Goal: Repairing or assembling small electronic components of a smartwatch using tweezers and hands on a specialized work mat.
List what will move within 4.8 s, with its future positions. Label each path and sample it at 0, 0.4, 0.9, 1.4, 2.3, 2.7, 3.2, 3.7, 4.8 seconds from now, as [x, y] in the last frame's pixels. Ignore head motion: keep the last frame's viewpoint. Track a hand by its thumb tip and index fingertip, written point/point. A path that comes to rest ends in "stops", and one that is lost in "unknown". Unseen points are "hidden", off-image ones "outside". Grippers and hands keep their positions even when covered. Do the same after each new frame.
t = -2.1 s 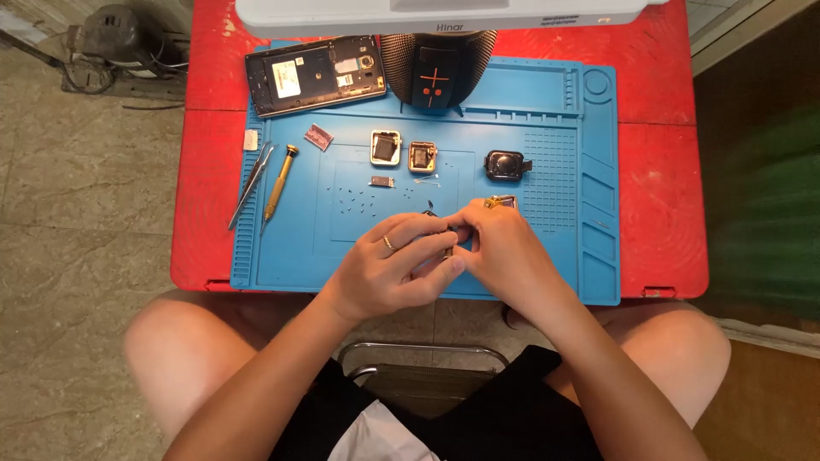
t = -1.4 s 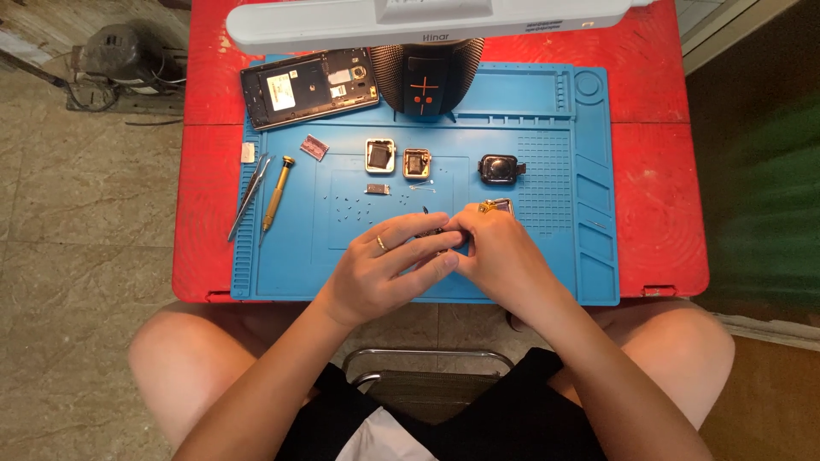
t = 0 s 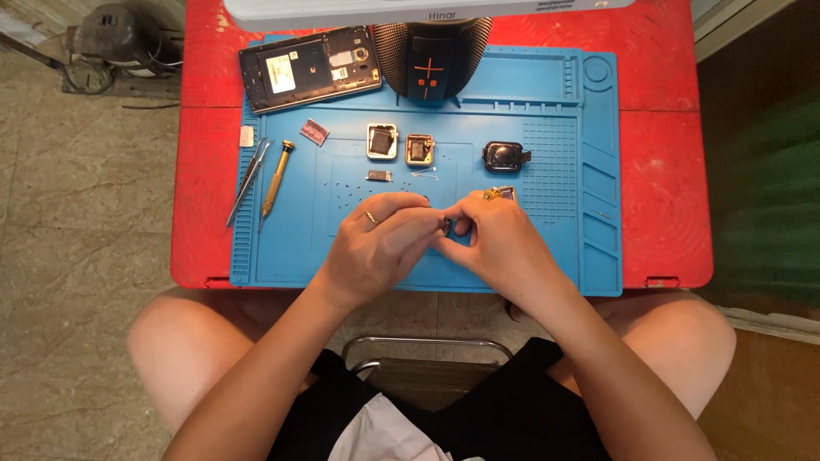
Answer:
dark open smartwatch body: [442, 228] [433, 229] stops
brass screwdriver with reddish cap: hidden [407, 204] [391, 201] [356, 198] [282, 206] [270, 217] stops
curved metal tweezers: [249, 182] [249, 182] [249, 182] [249, 182] [249, 182] [241, 169] [326, 201] [384, 219] [386, 218]
left hand: [437, 219]/[437, 218] [419, 212]/[392, 179] [411, 215]/[375, 177] [374, 202]/[332, 169] [285, 210]/[291, 184] [253, 172]/[246, 165] [344, 206]/[355, 198] [396, 214]/[394, 221] [395, 215]/[390, 221]
right hand: [439, 242]/[444, 219] [443, 251]/[446, 218] [441, 227]/[440, 228] [455, 149]/[467, 163] [448, 239]/[447, 212] [435, 245]/[436, 214] [438, 248]/[442, 217] stops

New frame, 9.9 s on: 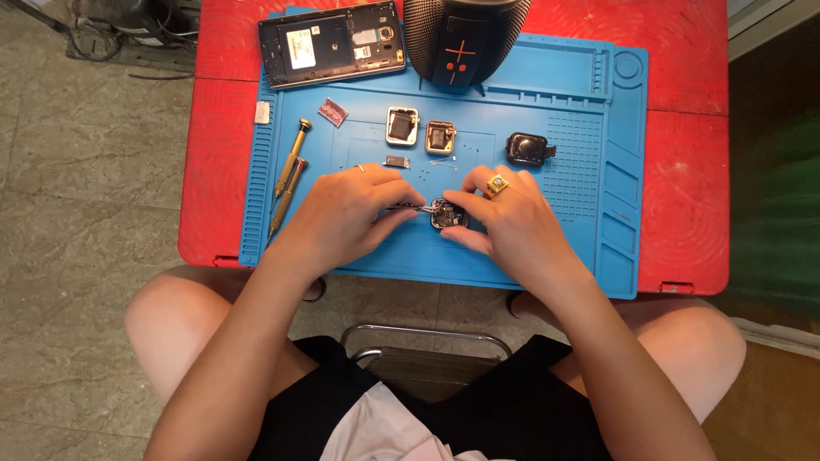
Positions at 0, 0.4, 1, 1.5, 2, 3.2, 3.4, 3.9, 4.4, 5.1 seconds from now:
curved metal tweezers: [410, 207] [420, 211] [408, 194] [412, 207] [414, 205] [420, 205] [422, 211] [421, 200] [416, 203] [421, 193]
left hand: [413, 208]/[413, 208] [415, 210]/[412, 214] [404, 195]/[408, 194] [412, 206]/[408, 210] [411, 205]/[408, 209] [411, 196]/[402, 211] [414, 203]/[406, 214] [411, 198]/[409, 203] [410, 203]/[406, 206] [407, 188]/[409, 196]
right hand: [447, 226]/[452, 200] [444, 226]/[452, 200] [451, 230]/[452, 202] [452, 231]/[453, 203] [452, 230]/[453, 204] [452, 229]/[450, 205] [452, 230]/[451, 203] [451, 229]/[452, 202] [450, 229]/[454, 208] [455, 200]/[455, 186]

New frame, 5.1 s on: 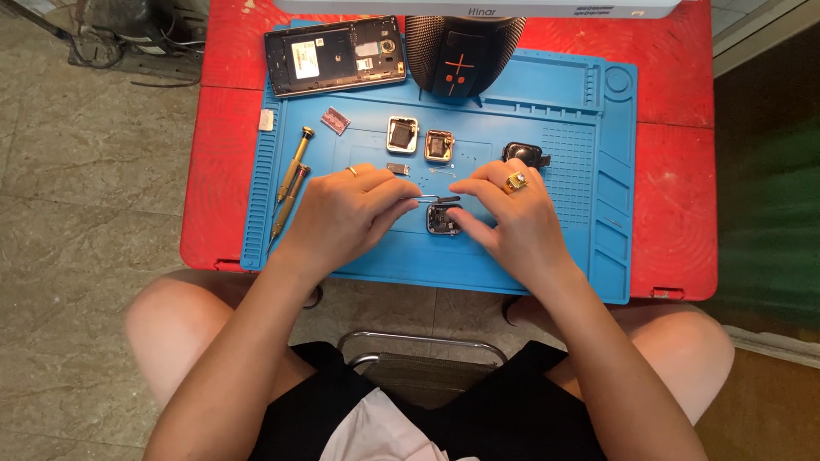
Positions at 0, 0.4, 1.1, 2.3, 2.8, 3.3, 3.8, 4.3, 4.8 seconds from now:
curved metal tweezers: [422, 199] [405, 180] [383, 177] [417, 226] [418, 230] [413, 203] [411, 201] [400, 199] [393, 190]
small dark strip component: [448, 200] [477, 148] [468, 143] stops
left hand: [408, 194]/[410, 202] [398, 183]/[402, 180] [377, 178]/[385, 174] [417, 222]/[414, 225] [437, 233]/[421, 234] [411, 203]/[406, 205] [406, 200]/[402, 202] [404, 201]/[404, 197] [395, 194]/[399, 189]
right hand: [454, 207]/[454, 193] [486, 145]/[485, 152] [488, 142]/[486, 130] [454, 235]/[447, 202] [453, 234]/[449, 202] [451, 236]/[442, 202] [451, 235]/[442, 203] [448, 236]/[445, 202] [443, 239]/[444, 212]

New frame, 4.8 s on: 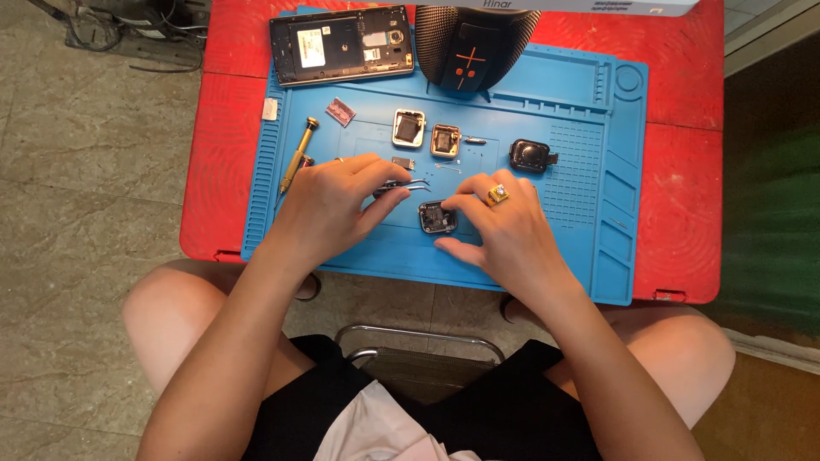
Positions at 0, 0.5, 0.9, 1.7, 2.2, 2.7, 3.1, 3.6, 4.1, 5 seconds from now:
curved metal tweezers: [398, 186] [399, 182] [401, 182] [397, 196] [407, 210] [421, 212] [402, 209] [402, 209] [404, 210] [395, 204]
left hand: [400, 190]/[404, 185] [401, 185]/[409, 178] [402, 187]/[412, 178] [400, 198]/[404, 192] [411, 212]/[408, 211] [403, 212]/[390, 225] [406, 206]/[404, 209] [403, 205]/[404, 206] [404, 208]/[407, 211] [400, 202]/[406, 202]
right hand: [447, 236]/[448, 209] [433, 240]/[435, 196] [438, 217]/[434, 211] [454, 205]/[449, 210] [453, 208]/[447, 211] [451, 210]/[445, 213] [447, 208]/[444, 218] [445, 241]/[440, 195] [442, 244]/[439, 190] [446, 231]/[434, 194]

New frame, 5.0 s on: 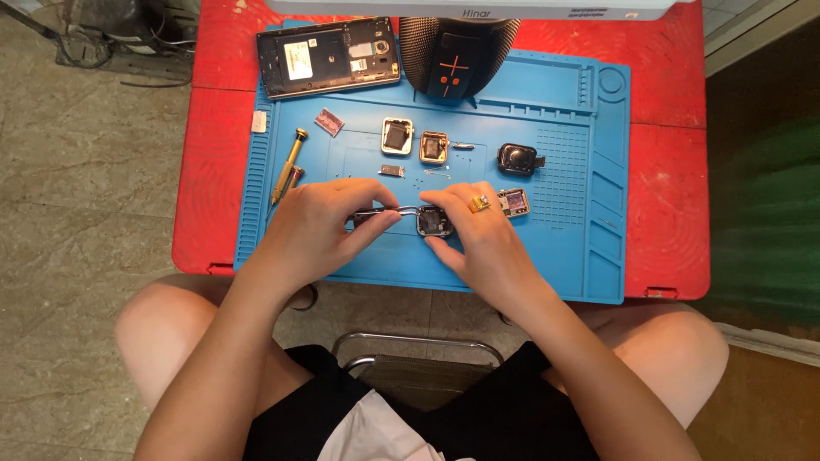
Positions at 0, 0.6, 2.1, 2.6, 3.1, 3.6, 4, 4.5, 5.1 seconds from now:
curved metal tweezers: [384, 213] [384, 205] [389, 225] [413, 232] [390, 221] [391, 220] [390, 224] [408, 223] [414, 221]
left hand: [390, 211]/[396, 210] [390, 204]/[395, 204] [398, 237]/[397, 227] [419, 227]/[408, 234] [394, 222]/[390, 224] [393, 224]/[391, 220] [397, 227]/[391, 228] [404, 222]/[394, 227] [405, 212]/[389, 228]
right hand: [438, 237]/[424, 201] [442, 235]/[425, 208] [443, 219]/[441, 225] [445, 222]/[442, 225] [437, 220]/[440, 224] [435, 220]/[440, 225] [436, 220]/[441, 223] [438, 219]/[442, 222] [434, 243]/[432, 210]

